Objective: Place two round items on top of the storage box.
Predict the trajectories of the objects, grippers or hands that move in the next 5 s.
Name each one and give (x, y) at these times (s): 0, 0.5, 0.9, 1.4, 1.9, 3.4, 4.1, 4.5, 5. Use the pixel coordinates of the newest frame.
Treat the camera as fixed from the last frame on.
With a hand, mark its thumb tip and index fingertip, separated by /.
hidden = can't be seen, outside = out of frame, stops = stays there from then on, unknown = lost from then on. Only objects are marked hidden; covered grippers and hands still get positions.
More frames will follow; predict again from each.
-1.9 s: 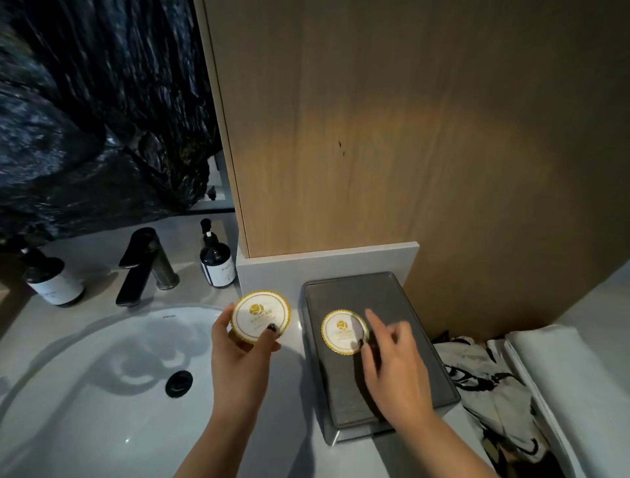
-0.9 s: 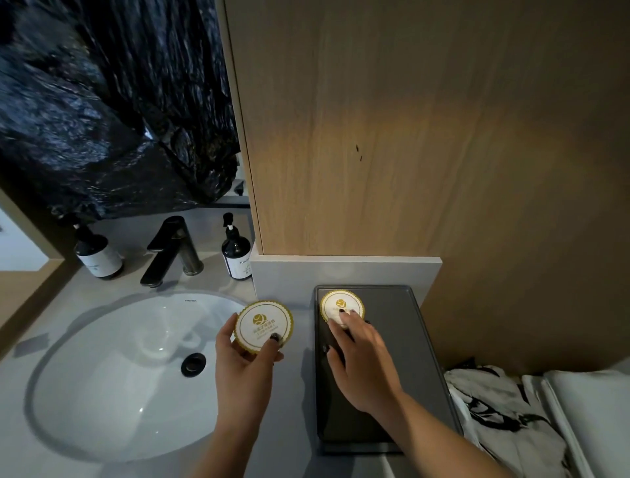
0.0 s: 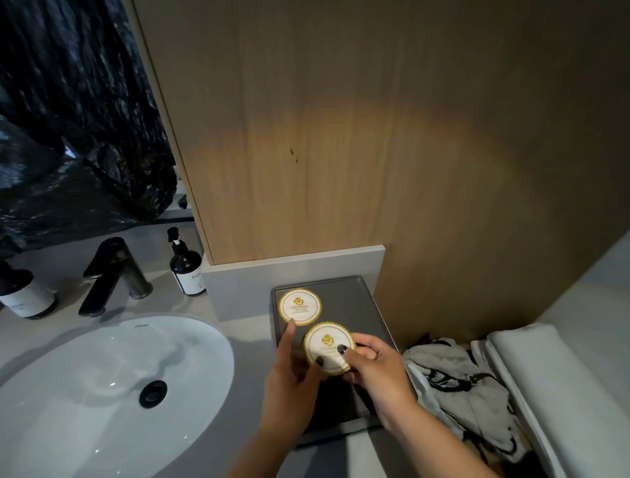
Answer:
round white coaster with gold rim: (329, 348) (357, 351) (355, 332) (349, 304) (346, 301) stops
left hand: (316, 366)/(296, 324) (322, 359)/(318, 323) (321, 354)/(313, 330) (328, 349)/(315, 325) (329, 343)/(315, 310) (329, 345)/(315, 310) (330, 324)/(307, 290) (296, 337)/(263, 301) outside
right hand: (342, 351)/(343, 339) (377, 358)/(378, 335) (350, 373)/(352, 349) (343, 338)/(347, 311) (341, 338)/(346, 315) (341, 334)/(347, 310) (369, 300)/(368, 272) (330, 325)/(325, 286) outside/(126, 411)

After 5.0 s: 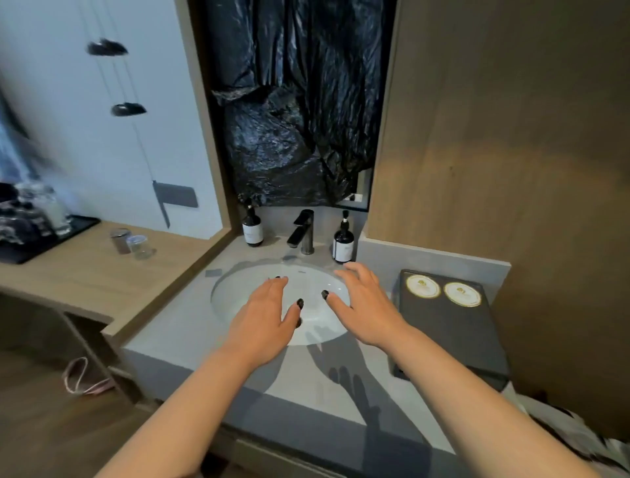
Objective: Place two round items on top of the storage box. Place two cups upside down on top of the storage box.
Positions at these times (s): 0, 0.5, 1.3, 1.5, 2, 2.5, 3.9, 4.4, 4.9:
clear iridescent glass cup: (139, 246) (139, 246) (139, 246) (139, 246) (139, 246) (139, 246) (112, 210) (125, 215) (130, 230)
left hand: (297, 299)/(284, 272) (134, 322)/(128, 290) (89, 259)/(81, 243) (80, 249)/(70, 234) (83, 235)/(79, 224) (104, 239)/(110, 231) (99, 200)/(101, 190) (94, 210)/(98, 202) (122, 240)/(122, 235)
right hand: (327, 290)/(335, 268) (168, 310)/(188, 286) (118, 249)/(132, 237) (112, 240)/(126, 230) (111, 232)/(125, 222) (117, 225)/(133, 219) (85, 208)/(102, 191) (93, 210)/(111, 199) (102, 223)/(121, 216)

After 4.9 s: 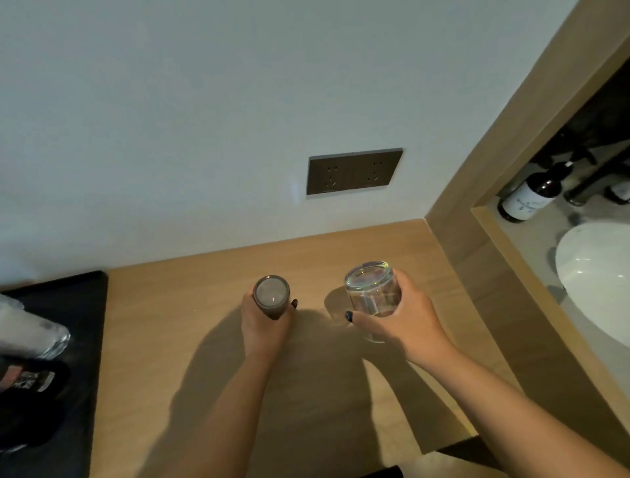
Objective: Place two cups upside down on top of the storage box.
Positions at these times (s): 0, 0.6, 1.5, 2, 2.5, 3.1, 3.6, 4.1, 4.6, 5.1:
clear iridescent glass cup: (373, 291) (423, 304) outside hidden outside outside outside outside outside outside
smoky dark glass cup: (272, 297) (300, 279) outside outside outside outside outside outside outside outside
left hand: (297, 305)/(264, 289) (292, 263)/(297, 259) outside outside outside outside outside outside outside outside
right hand: (349, 316)/(370, 276) (400, 302)/(418, 272) outside unknown

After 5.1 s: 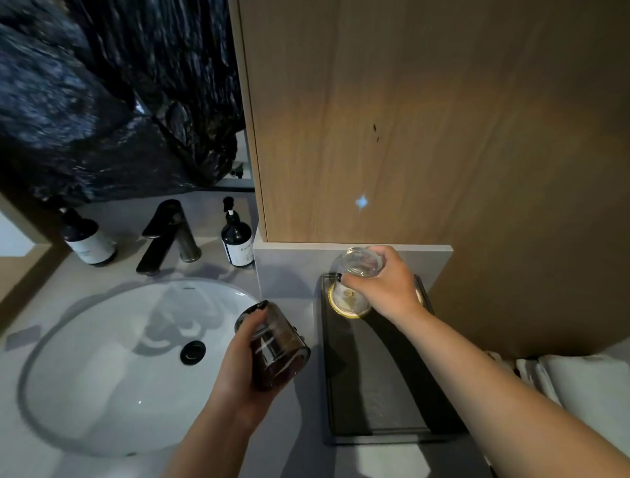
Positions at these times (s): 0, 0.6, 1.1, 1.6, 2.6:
clear iridescent glass cup: (355, 279) (350, 281) (351, 283) (366, 270) (366, 270)
smoky dark glass cup: (274, 343) (260, 340) (271, 317) (358, 300) (414, 277)
left hand: (270, 312)/(281, 315) (257, 311)/(269, 314) (276, 314)/(285, 303) (377, 340)/(361, 272) (409, 352)/(393, 310)
right hand: (342, 277)/(362, 255) (338, 285)/(359, 256) (335, 288)/(374, 244) (360, 295)/(370, 262) (409, 269)/(437, 238)

